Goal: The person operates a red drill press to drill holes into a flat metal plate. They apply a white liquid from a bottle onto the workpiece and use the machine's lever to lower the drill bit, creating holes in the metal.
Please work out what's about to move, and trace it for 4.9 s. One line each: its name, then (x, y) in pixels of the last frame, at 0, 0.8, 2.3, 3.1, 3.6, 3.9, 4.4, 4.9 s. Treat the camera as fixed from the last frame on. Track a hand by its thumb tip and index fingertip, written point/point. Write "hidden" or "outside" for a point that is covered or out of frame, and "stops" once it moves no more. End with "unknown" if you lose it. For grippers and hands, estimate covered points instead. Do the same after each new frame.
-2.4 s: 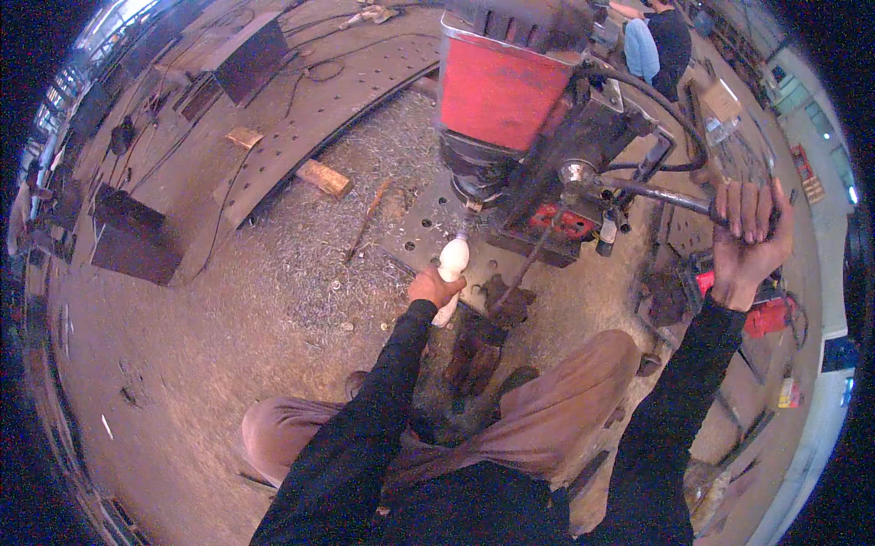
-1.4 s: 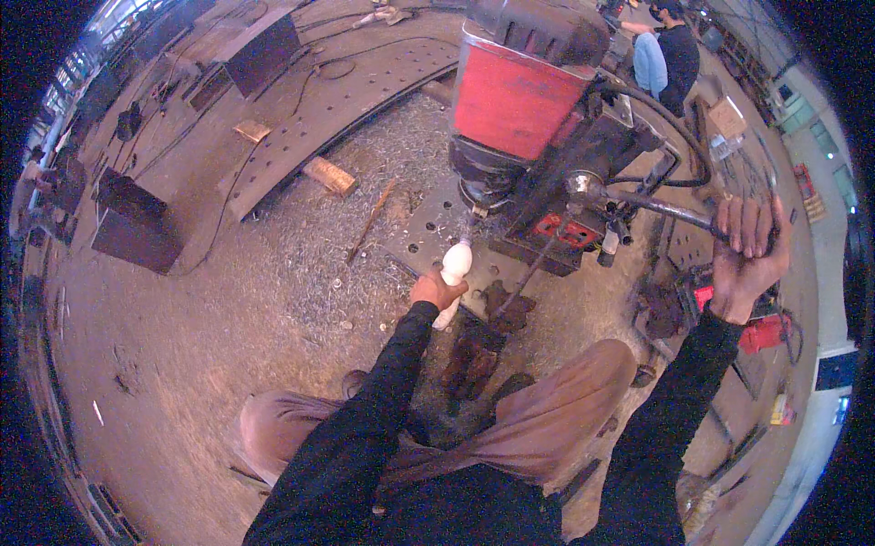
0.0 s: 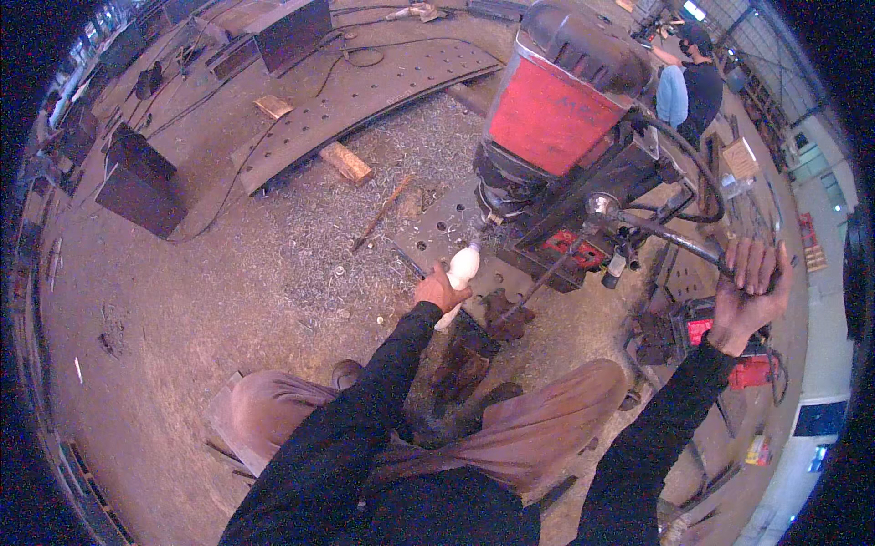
white plastic squeeze bottle: (459, 280) (438, 271) (380, 231) (427, 248) (436, 244) stops
metal drill press feed lever: (670, 236) (661, 250) (698, 248) (672, 236) stops
left hand: (468, 291)/(436, 268) (450, 281)/(424, 260) (401, 257)/(399, 227) (422, 251)/(419, 241) (432, 243)/(427, 238) stops
right hand: (780, 241)/(769, 288) (760, 295)/(740, 327) (782, 263)/(750, 294) (778, 242)/(762, 288) stops

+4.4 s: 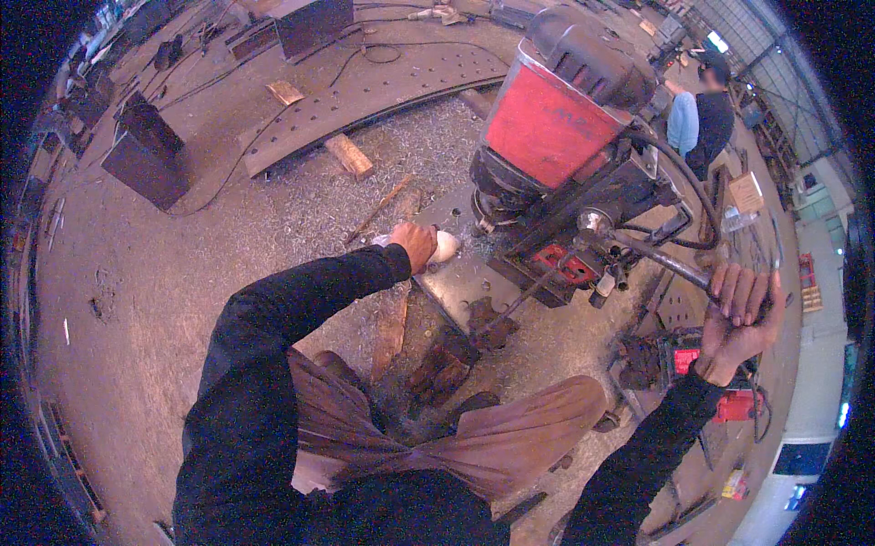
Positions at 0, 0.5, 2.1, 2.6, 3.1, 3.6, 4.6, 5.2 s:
white plastic squeeze bottle: (429, 246) (429, 244) (406, 264) (427, 260) (430, 259) (432, 257) (432, 255) (396, 231)
metal drill press feed lever: (662, 258) (661, 257) (652, 248) (662, 256) (662, 256) (662, 256) (661, 256) (645, 291)
left hand: (426, 243)/(421, 238) (427, 241)/(422, 236) (402, 280)/(395, 252) (420, 281)/(412, 251) (423, 281)/(414, 249) (424, 277)/(418, 246) (425, 276)/(419, 246) (386, 255)/(383, 215)

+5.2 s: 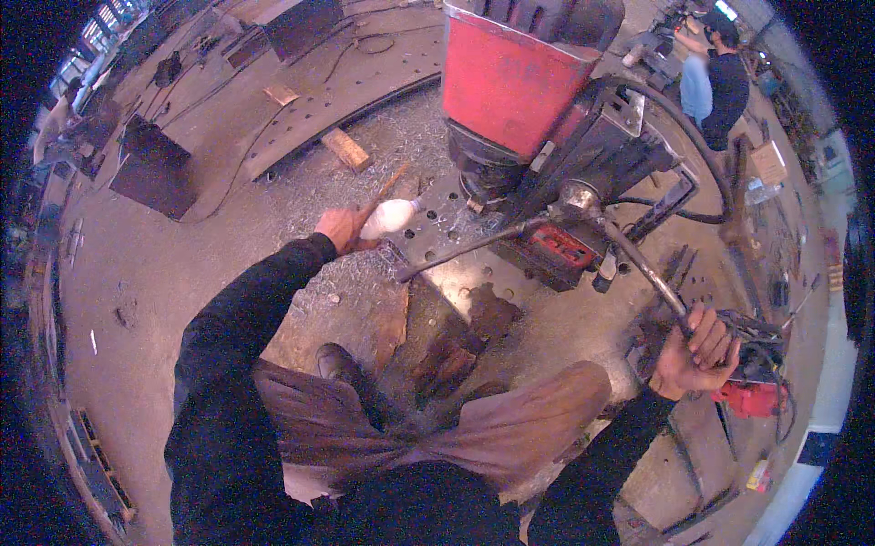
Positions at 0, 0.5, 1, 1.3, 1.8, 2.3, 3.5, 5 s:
white plastic squeeze bottle: (383, 221) (400, 231) (417, 235) stops
metal drill press feed lever: (645, 269) (658, 240) (688, 245) (682, 245) (672, 238) (666, 234) (655, 227) (655, 227)
left hand: (374, 246)/(368, 206) (392, 254)/(388, 217) (411, 253)/(409, 215) (411, 256)/(408, 217) (415, 260)/(410, 221) (413, 260)/(408, 223) (418, 257)/(410, 227) (418, 256)/(414, 216)
right hand: (744, 335)/(716, 366) (789, 283)/(756, 340) (803, 247)/(769, 318) (802, 248)/(771, 317) (798, 238)/(772, 309) (798, 236)/(775, 311) (800, 235)/(778, 307) (799, 228)/(780, 304)

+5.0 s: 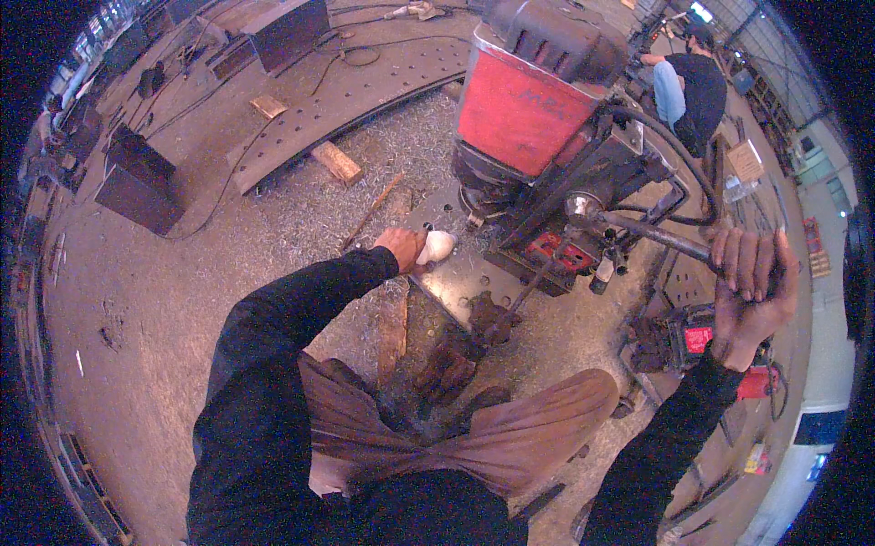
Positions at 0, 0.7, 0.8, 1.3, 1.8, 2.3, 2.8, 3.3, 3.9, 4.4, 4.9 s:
white plastic squeeze bottle: (427, 248) (427, 248) (427, 248) (428, 248) (430, 248) (430, 248) (431, 249) (423, 249) (371, 230) (389, 249) (425, 261)
metal drill press feed lever: (660, 236) (659, 234) (659, 234) (660, 234) (660, 233) (661, 234) (661, 235) (662, 241) (639, 265) (662, 246) (670, 239)
left hand: (423, 268)/(418, 228) (424, 266)/(420, 228) (423, 264)/(419, 229) (423, 263)/(417, 231) (425, 268)/(418, 231) (425, 269)/(417, 231) (427, 268)/(420, 231) (417, 270)/(412, 236) (364, 256)/(358, 216) (382, 274)/(381, 231) (420, 283)/(411, 248)
right hand: (781, 231)/(768, 295) (781, 230)/(769, 294) (783, 229)/(768, 290) (779, 229)/(769, 290) (783, 227)/(768, 288) (784, 225)/(769, 288) (785, 226)/(770, 288) (787, 262)/(762, 313) (731, 326)/(706, 354) (782, 287)/(749, 318) (788, 236)/(764, 288)

